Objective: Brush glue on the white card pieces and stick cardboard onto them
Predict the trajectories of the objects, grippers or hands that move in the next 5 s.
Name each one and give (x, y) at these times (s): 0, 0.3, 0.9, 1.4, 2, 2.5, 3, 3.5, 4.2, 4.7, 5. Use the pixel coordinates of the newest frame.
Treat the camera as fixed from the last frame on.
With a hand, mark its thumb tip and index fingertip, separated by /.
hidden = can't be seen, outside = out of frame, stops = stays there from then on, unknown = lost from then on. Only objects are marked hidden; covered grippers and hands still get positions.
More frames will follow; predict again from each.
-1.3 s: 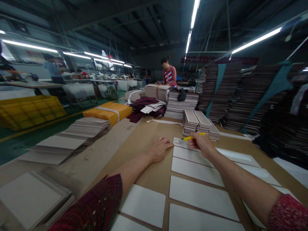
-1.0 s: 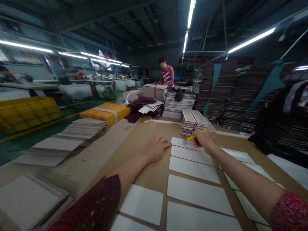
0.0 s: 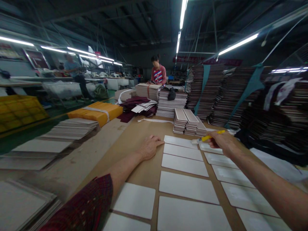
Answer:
yellow-handled glue brush: (207, 137) (191, 138) (185, 142) (206, 147) (216, 147) (187, 154) (192, 156) (218, 161) (189, 156) (208, 160) (225, 163)
left hand: (157, 144)/(165, 143) (159, 148)/(165, 151) (159, 150)/(164, 154) (158, 149)/(165, 153) (155, 152)/(164, 154) (153, 173)/(165, 171) stops
right hand: (208, 134)/(208, 136) (193, 135)/(192, 136) (184, 140)/(183, 142) (205, 144)/(205, 146) (218, 144)/(216, 146) (189, 150)/(186, 150) (190, 152)/(189, 155) (215, 156)/(215, 160) (191, 150)/(190, 153) (205, 156)/(207, 160) (223, 157)/(223, 160)

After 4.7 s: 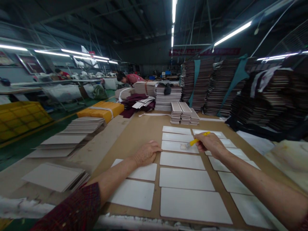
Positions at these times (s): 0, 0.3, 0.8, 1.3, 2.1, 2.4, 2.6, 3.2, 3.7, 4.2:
yellow-handled glue brush: (197, 141) (210, 141) (194, 150) (181, 153) (216, 156) (213, 148) (188, 149) (198, 153) (221, 155) (194, 167)
left hand: (153, 154)/(163, 153) (154, 154)/(163, 153) (150, 166)/(162, 167) (151, 170)/(162, 169) (151, 169)/(163, 168) (151, 169)/(163, 169) (151, 170)/(163, 169) (151, 169)/(162, 169) (151, 169)/(162, 168) (150, 185)/(160, 186)
right hand: (195, 137)/(196, 140) (209, 137)/(209, 140) (198, 146)/(194, 145) (181, 149)/(179, 150) (215, 151)/(215, 154) (213, 145)/(211, 146) (189, 145)/(187, 146) (196, 149)/(196, 151) (220, 151)/(219, 153) (195, 163)/(192, 162)

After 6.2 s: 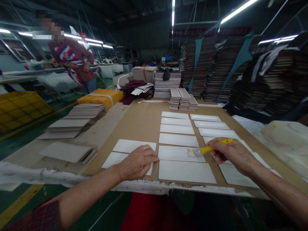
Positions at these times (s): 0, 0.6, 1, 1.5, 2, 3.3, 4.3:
yellow-handled glue brush: (211, 148) (219, 145) (190, 149) (224, 151) (196, 166) (237, 171) (186, 170)
left hand: (149, 163)/(160, 162) (150, 163)/(160, 163) (149, 163)/(160, 163) (149, 162)/(160, 159) (155, 185)/(162, 182) (155, 183)/(163, 182) (155, 182)/(162, 182)
right hand: (208, 144)/(208, 147) (217, 141)/(216, 141) (188, 145)/(187, 147) (224, 146)/(224, 147) (196, 160)/(193, 162) (235, 161)/(233, 171) (184, 164)/(182, 171)

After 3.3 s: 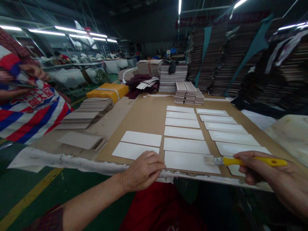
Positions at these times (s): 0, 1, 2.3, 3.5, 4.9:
yellow-handled glue brush: (242, 162) (190, 159) (242, 161) (244, 176) (205, 175)
right hand: (241, 152)/(238, 161) (189, 153)/(187, 160) (240, 154)/(237, 163) (242, 176)/(235, 171) (208, 179)/(200, 171)

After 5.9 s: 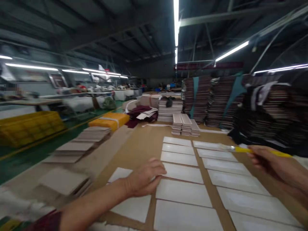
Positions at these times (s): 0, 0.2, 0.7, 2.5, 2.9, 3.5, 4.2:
yellow-handled glue brush: (250, 151) (235, 141) (213, 138) (233, 137) (234, 139) (236, 141) (224, 142)
left hand: (161, 176)/(168, 176) (181, 152)/(188, 153) (189, 150)/(196, 149) (189, 149)/(197, 149) (191, 150)/(197, 150) (190, 150)/(195, 150) (190, 150)/(195, 150)
right hand: (251, 145)/(246, 149) (235, 140)/(233, 139) (213, 135)/(212, 136) (234, 134)/(232, 137) unknown

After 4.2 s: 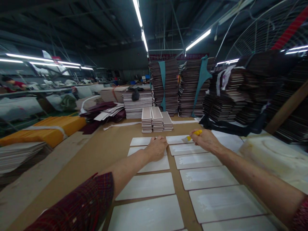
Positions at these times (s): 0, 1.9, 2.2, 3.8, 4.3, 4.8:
yellow-handled glue brush: (193, 135) hidden (206, 147) (206, 154) (173, 165) (119, 184)
left hand: (160, 151)/(166, 150) (162, 159)/(169, 159) (165, 165)/(174, 165) (168, 176)/(178, 175) (101, 159)/(116, 151) outside

